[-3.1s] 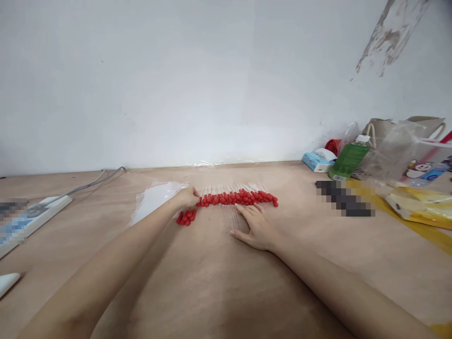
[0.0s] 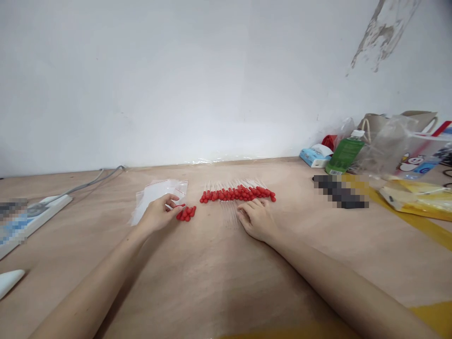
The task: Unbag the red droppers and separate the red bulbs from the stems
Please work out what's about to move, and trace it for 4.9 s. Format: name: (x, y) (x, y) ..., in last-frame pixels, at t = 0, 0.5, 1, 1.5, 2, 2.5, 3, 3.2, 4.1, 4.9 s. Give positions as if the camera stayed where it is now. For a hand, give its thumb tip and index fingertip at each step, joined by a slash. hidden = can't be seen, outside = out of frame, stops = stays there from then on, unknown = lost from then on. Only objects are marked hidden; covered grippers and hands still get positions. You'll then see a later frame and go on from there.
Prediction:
red dropper bulb: (203, 199) (203, 199) (206, 193) (197, 187) (212, 219) (216, 225) (217, 230) (217, 232) (175, 206) hidden
clear dropper stem: hidden hidden (211, 185) (206, 177) (230, 213) (230, 225) (229, 230) (228, 231) (240, 204) hidden
left hand: (183, 206)/(179, 201) (193, 203)/(191, 198) (209, 197)/(211, 194) (198, 191)/(196, 181) (209, 224)/(208, 211) (217, 229)/(222, 222) (216, 230)/(216, 236) (214, 230)/(216, 237) (180, 204)/(178, 199) (204, 195)/(201, 195)
right hand: (240, 212)/(239, 211) (235, 218)/(236, 209) (234, 227)/(235, 203) (236, 228)/(235, 201) (237, 224)/(237, 201) (234, 226)/(228, 224) (234, 230)/(235, 235) (235, 230)/(239, 238) (250, 208)/(247, 209) (242, 213)/(242, 211)

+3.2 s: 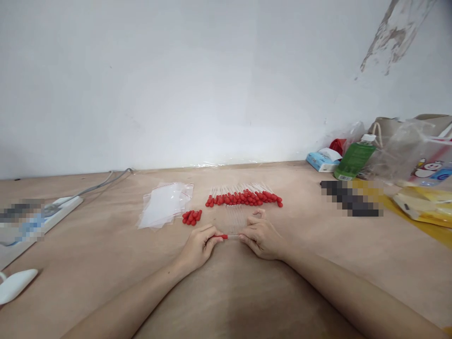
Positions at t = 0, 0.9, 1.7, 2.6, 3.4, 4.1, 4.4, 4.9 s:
red dropper bulb: (223, 236) (181, 209) hidden hidden hidden hidden hidden hidden
clear dropper stem: (234, 236) (246, 209) hidden hidden hidden hidden hidden hidden
red dropper bulb: (208, 202) (208, 202) (209, 201) (222, 230) (224, 237) (180, 193) (182, 205) hidden
clear dropper stem: hidden hidden (213, 191) (236, 229) (235, 237) (241, 207) (239, 221) hidden
left hand: (221, 235)/(222, 242) (187, 207)/(185, 202) (210, 199)/(208, 199) (214, 233)/(214, 236) (222, 238)/(223, 238) (178, 199)/(179, 187) (181, 206)/(178, 200) (187, 205)/(187, 204)
right hand: (242, 236)/(246, 244) (257, 213)/(254, 214) (248, 218)/(248, 216) (243, 228)/(238, 220) (241, 235)/(239, 237) (251, 212)/(248, 213) (242, 224)/(242, 218) (255, 214)/(251, 218)

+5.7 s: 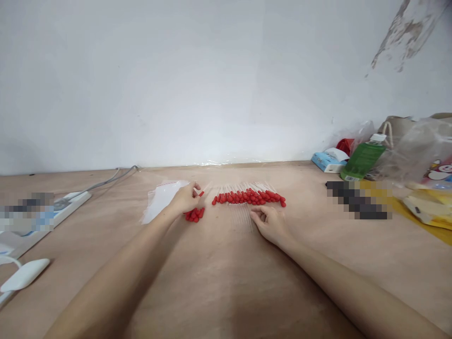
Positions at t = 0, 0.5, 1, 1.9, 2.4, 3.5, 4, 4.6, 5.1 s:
red dropper bulb: (201, 194) (216, 222) (220, 227) (221, 237) (183, 200) hidden hidden hidden hidden
clear dropper stem: (208, 186) (232, 211) (235, 227) (233, 237) (239, 213) hidden hidden hidden hidden
red dropper bulb: hidden (214, 201) (214, 201) (214, 201) (214, 201) hidden (220, 196) (218, 228) (219, 234)
clear dropper stem: hidden hidden hidden hidden hidden hidden (224, 188) (235, 227) (233, 234)
left hand: (198, 198)/(200, 190) (211, 228)/(214, 221) (214, 231)/(219, 224) (221, 239)/(221, 238) (181, 205)/(186, 199) (214, 205)/(213, 204) (223, 196)/(221, 191) (213, 233)/(216, 227) (219, 238)/(223, 231)
right hand: (253, 212)/(251, 211) (245, 225)/(240, 212) (241, 228)/(237, 223) (242, 236)/(240, 239) (248, 216)/(243, 216) (231, 209)/(236, 211) (255, 210)/(253, 211) (244, 231)/(240, 219) (240, 235)/(237, 234)

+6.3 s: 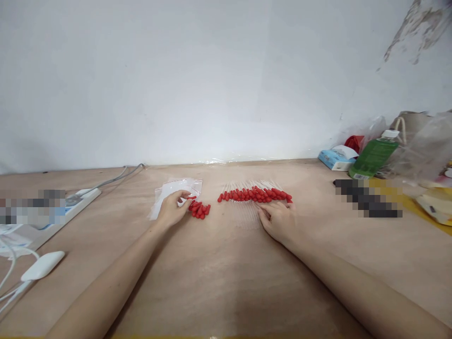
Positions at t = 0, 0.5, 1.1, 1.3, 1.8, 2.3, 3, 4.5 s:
red dropper bulb: (220, 198) (220, 198) (214, 193) (208, 196) (227, 225) (228, 231) (222, 229) hidden
clear dropper stem: hidden hidden (222, 186) (217, 187) (241, 225) (242, 232) (246, 224) hidden
left hand: (191, 200)/(191, 195) (207, 199)/(205, 199) (211, 196)/(212, 190) (205, 201)/(204, 193) (221, 228)/(222, 217) (227, 232)/(229, 233) (221, 228)/(223, 231) (222, 198)/(227, 196)
right hand: (261, 209)/(259, 210) (259, 211)/(263, 220) (263, 209)/(264, 217) (263, 208)/(263, 202) (249, 227)/(245, 223) (249, 231)/(250, 234) (258, 225)/(259, 231) (265, 211)/(268, 224)

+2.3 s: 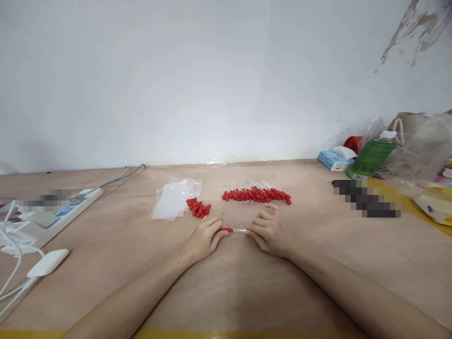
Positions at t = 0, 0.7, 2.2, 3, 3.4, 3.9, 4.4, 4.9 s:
clear dropper stem: (241, 231) (245, 222) hidden hidden hidden hidden hidden hidden
red dropper bulb: (225, 196) (225, 196) (224, 194) (227, 229) (228, 232) (228, 234) (199, 202) (194, 200)
clear dropper stem: hidden hidden (228, 186) (243, 221) (242, 230) (240, 234) (258, 206) (256, 209)
left hand: (227, 230)/(228, 232) (221, 227)/(223, 230) (221, 198)/(227, 195) (219, 235)/(225, 233) (223, 239)/(229, 228) (224, 232)/(224, 236) (198, 206)/(202, 200) (199, 202)/(200, 202)
right hand: (248, 229)/(249, 233) (257, 224)/(258, 230) (264, 210)/(267, 223) (254, 224)/(251, 207) (250, 229)/(244, 228) (250, 233)/(247, 235) (267, 209)/(262, 207) (264, 206)/(261, 207)

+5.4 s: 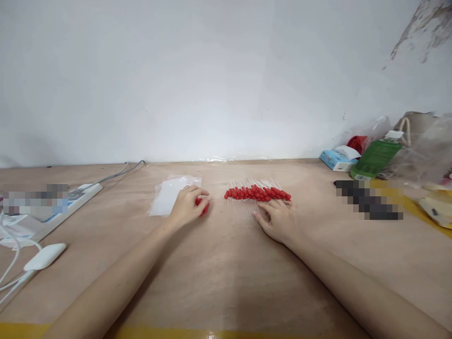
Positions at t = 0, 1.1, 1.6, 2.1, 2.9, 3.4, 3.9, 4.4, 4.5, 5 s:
red dropper bulb: (227, 195) (215, 192) (219, 220) (227, 228) (202, 200) (184, 196) hidden hidden hidden hidden
clear dropper stem: hidden (224, 184) (239, 214) (239, 228) (260, 203) (260, 205) hidden hidden hidden hidden
red dropper bulb: hidden (220, 191) (219, 191) (219, 191) (219, 191) (219, 191) (219, 191) (218, 189) (217, 187) (222, 217)
clear dropper stem: hidden hidden (226, 184) (226, 184) (226, 184) (226, 184) (226, 184) (226, 183) (225, 184) (240, 214)
left hand: (208, 198)/(209, 196) (223, 190)/(221, 190) (216, 223)/(223, 218) (226, 232)/(232, 224) (198, 204)/(203, 199) (190, 195)/(188, 197) (197, 189)/(194, 192) (222, 191)/(216, 194) (218, 188)/(214, 192) (221, 218)/(219, 218)
right hand: (257, 212)/(260, 209) (261, 207)/(261, 208) (254, 220)/(252, 202) (245, 228)/(242, 227) (271, 206)/(267, 205) (270, 208)/(266, 207) (260, 215)/(262, 208) (259, 214)/(263, 213) (260, 213)/(263, 212) (255, 222)/(256, 202)

